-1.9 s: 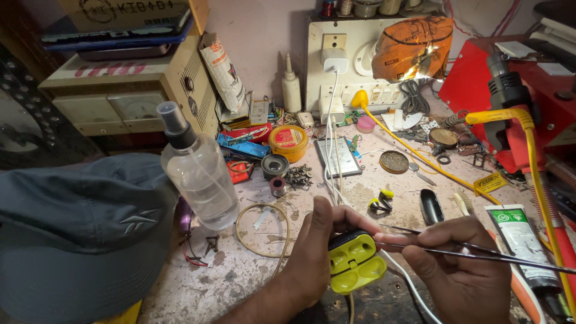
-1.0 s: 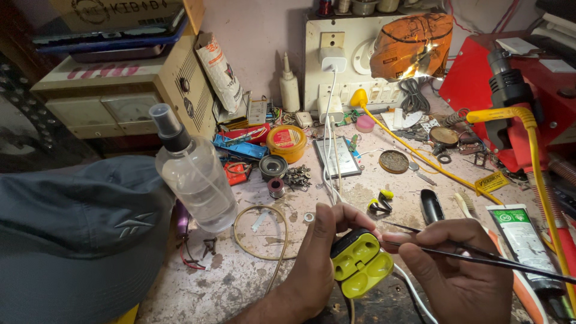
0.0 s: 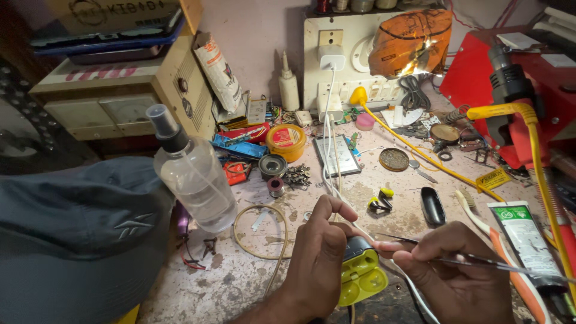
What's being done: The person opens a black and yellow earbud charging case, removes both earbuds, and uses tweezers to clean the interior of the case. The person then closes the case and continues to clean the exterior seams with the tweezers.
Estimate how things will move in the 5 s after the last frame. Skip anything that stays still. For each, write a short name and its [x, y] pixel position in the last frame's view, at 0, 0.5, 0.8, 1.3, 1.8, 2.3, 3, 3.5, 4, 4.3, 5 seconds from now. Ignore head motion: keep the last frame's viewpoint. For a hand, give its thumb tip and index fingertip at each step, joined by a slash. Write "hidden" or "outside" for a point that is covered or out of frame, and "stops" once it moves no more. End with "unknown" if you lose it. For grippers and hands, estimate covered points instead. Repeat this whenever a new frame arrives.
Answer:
black and yellow earbud charging case: [360, 268] [351, 266] [349, 272] [347, 279] [348, 281] [352, 282] [353, 246] [373, 227] [354, 217] [355, 220] [366, 233]
long metal tweezers: [475, 260] [481, 262] [473, 269] [470, 261] [464, 288] [430, 296] [478, 248] [493, 233] [489, 243] [485, 238] [492, 230]
left hand: [329, 238]/[358, 233] [308, 199]/[356, 235] [304, 197]/[356, 238] [313, 194]/[358, 242] [319, 197]/[352, 240] [317, 197]/[357, 239] [334, 196]/[362, 215] [374, 242]/[366, 198] [376, 242]/[353, 192] [377, 251]/[354, 194] [382, 255]/[367, 216]
right hand: [400, 258]/[419, 257] [411, 260]/[431, 252] [403, 268]/[424, 260] [400, 270]/[419, 266] [394, 272]/[413, 274] [384, 278]/[407, 278] [410, 243]/[428, 232] [437, 223]/[454, 210] [429, 235]/[453, 215] [429, 235]/[447, 214] [439, 225]/[450, 212]

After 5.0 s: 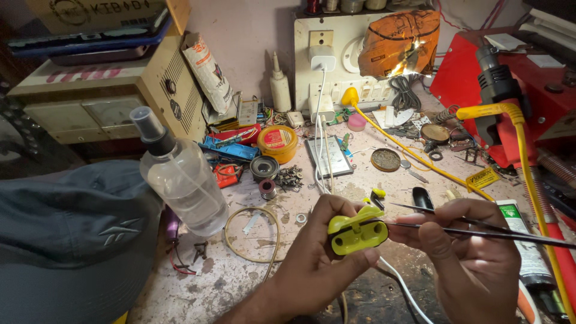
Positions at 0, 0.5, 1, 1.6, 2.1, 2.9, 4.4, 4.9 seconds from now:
black and yellow earbud charging case: [357, 234] [363, 238] [360, 230] [352, 231] [353, 234] [356, 243] [351, 241] [350, 248]
long metal tweezers: [481, 229] [482, 216] [478, 241] [473, 256] [466, 266] [473, 231] [462, 266] [413, 284]
left hand: [373, 257]/[358, 217] [380, 266]/[375, 217] [371, 256]/[365, 220] [380, 255]/[355, 213] [379, 255]/[346, 208] [388, 278]/[348, 215] [388, 267]/[348, 211] [384, 271]/[355, 214]
right hand: [430, 225]/[441, 211] [446, 217]/[445, 202] [417, 239]/[439, 225] [409, 249]/[434, 234] [400, 253]/[425, 249] [410, 250]/[423, 238] [397, 257]/[422, 249] [369, 263]/[382, 262]

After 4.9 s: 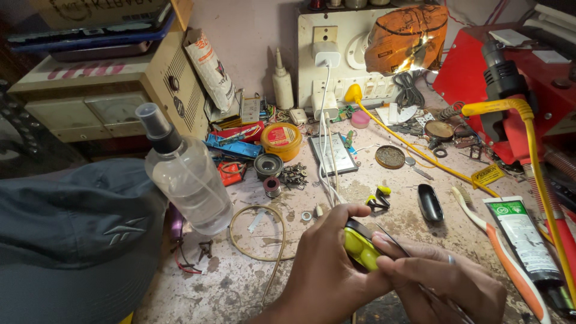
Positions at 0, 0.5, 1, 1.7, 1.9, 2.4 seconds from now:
black and yellow earbud charging case: [361, 245] [372, 248] [370, 247] [367, 246] [365, 245] [368, 251]
long metal tweezers: [428, 281] [472, 267] [456, 252] [430, 284] [417, 284] [444, 270]
left hand: [397, 268]/[365, 211] [399, 274]/[377, 208] [395, 276]/[361, 192] [389, 268]/[365, 204] [377, 279]/[363, 207] [390, 270]/[360, 214]
right hand: [381, 261]/[396, 259] [405, 261]/[419, 255] [404, 255]/[420, 249] [381, 259]/[400, 257] [380, 269]/[393, 267] [387, 253]/[405, 246]

